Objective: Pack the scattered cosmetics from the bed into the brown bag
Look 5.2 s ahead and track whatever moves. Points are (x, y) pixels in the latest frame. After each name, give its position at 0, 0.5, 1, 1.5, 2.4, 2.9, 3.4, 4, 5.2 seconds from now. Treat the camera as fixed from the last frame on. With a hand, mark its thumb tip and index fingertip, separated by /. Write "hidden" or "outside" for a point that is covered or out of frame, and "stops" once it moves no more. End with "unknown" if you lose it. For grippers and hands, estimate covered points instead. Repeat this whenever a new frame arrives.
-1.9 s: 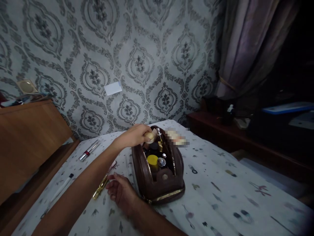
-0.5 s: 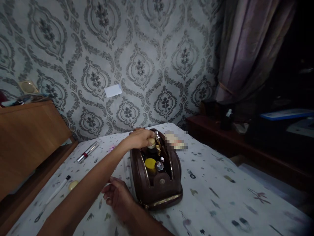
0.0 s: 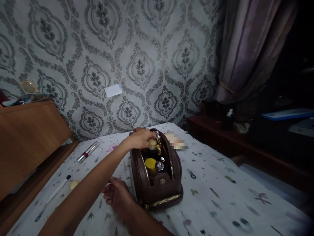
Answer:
gold dropper bottle: (97, 190) (97, 190) (97, 190) (97, 190) (97, 190) (97, 190) (97, 190) (99, 188) (101, 183)
left hand: (150, 147)/(156, 142) (152, 147)/(155, 140) (138, 139)/(140, 136) (95, 172)/(98, 171) (100, 170)/(100, 171) (82, 170)/(85, 171) (102, 179)/(101, 181) (100, 188)/(102, 182) (94, 181)/(98, 177)
right hand: (110, 175)/(106, 182) (109, 176)/(107, 182) (109, 175)/(105, 181) (108, 175)/(105, 179) (107, 177)/(105, 178) (107, 176)/(104, 179) (110, 176)/(106, 181) (106, 178)/(107, 178) (102, 180)/(105, 184)

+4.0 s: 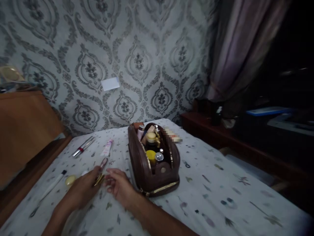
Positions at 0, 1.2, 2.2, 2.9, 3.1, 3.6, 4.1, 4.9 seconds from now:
gold dropper bottle: (99, 180) (102, 174) (104, 179) (104, 180) stops
left hand: (101, 180)/(102, 174) (96, 172)/(99, 168) (98, 170)/(102, 168) (98, 173)/(102, 170) stops
right hand: (108, 169)/(108, 170) (105, 171)/(106, 175) (96, 184)/(104, 187) stops

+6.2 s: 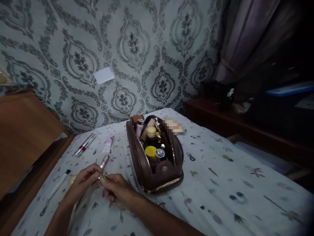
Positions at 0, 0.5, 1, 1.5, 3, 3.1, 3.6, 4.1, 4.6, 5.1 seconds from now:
gold dropper bottle: (104, 178) (104, 160) (135, 126) (140, 125) (149, 155) (149, 156) (151, 158) (152, 161) stops
left hand: (100, 172)/(102, 175) (97, 153)/(96, 152) (132, 119)/(130, 118) (142, 119)/(140, 120) (149, 147)/(146, 149) (149, 149)/(146, 149) (149, 155)/(150, 157) (154, 149)/(150, 150) (117, 155)/(117, 161) (99, 166)/(99, 166)
right hand: (100, 175)/(101, 185) (110, 163)/(104, 178) (112, 164)/(106, 177) (111, 164)/(106, 176) (112, 165)/(107, 175) (111, 166)/(106, 176) (109, 168)/(106, 176) (109, 168)/(106, 176) (108, 169)/(109, 177) (106, 171)/(105, 175)

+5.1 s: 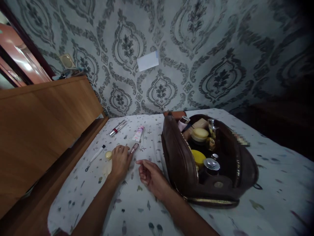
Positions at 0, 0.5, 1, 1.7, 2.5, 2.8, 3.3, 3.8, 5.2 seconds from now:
pink lip gloss: (134, 149) (134, 150) (138, 154) (142, 159) (137, 160) (136, 159) (136, 159) (136, 158) (134, 146)
left hand: (131, 152)/(130, 151) (132, 155)/(132, 154) (135, 156)/(134, 156) (139, 163)/(139, 165) (136, 156)/(139, 149) (134, 153)/(137, 151) (134, 153)/(134, 151) (134, 154)/(134, 150) (133, 140)/(130, 135)
right hand: (142, 161)/(138, 163) (142, 160)/(139, 164) (143, 159)/(139, 161) (148, 158)/(140, 162) (139, 161)/(137, 162) (137, 163)/(135, 164) (140, 163)/(136, 165) stops

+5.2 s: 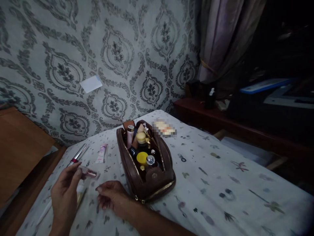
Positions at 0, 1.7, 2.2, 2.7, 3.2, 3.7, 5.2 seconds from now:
pink lip gloss: (89, 172) hidden (154, 154) stops
pink and white cream tube: (102, 153) (102, 153) (102, 153) (102, 153) (102, 153) (102, 153) (105, 182)
left hand: (81, 168)/(80, 163) (152, 154)/(155, 155) (137, 147)/(144, 146) (103, 174)/(107, 169) (71, 183)/(75, 179) (92, 163)/(94, 161) (83, 181)/(93, 172)

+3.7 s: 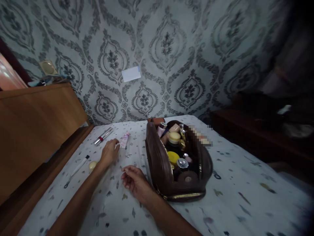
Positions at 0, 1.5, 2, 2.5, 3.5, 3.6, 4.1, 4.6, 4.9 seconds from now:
pink and white cream tube: (124, 141) (126, 165) stops
left hand: (118, 145)/(119, 144) (116, 157)/(121, 153) (113, 158)/(118, 158) (112, 157)/(117, 160) (112, 158)/(111, 164) (112, 157)/(110, 165) (112, 158)/(116, 158) (114, 161)/(117, 158) (115, 160)/(117, 157)
right hand: (125, 168)/(124, 170) (124, 165)/(126, 168) (121, 167)/(126, 168) (121, 168)/(126, 166) (121, 168)/(125, 164) (121, 167)/(126, 164) (123, 166)/(127, 164) stops

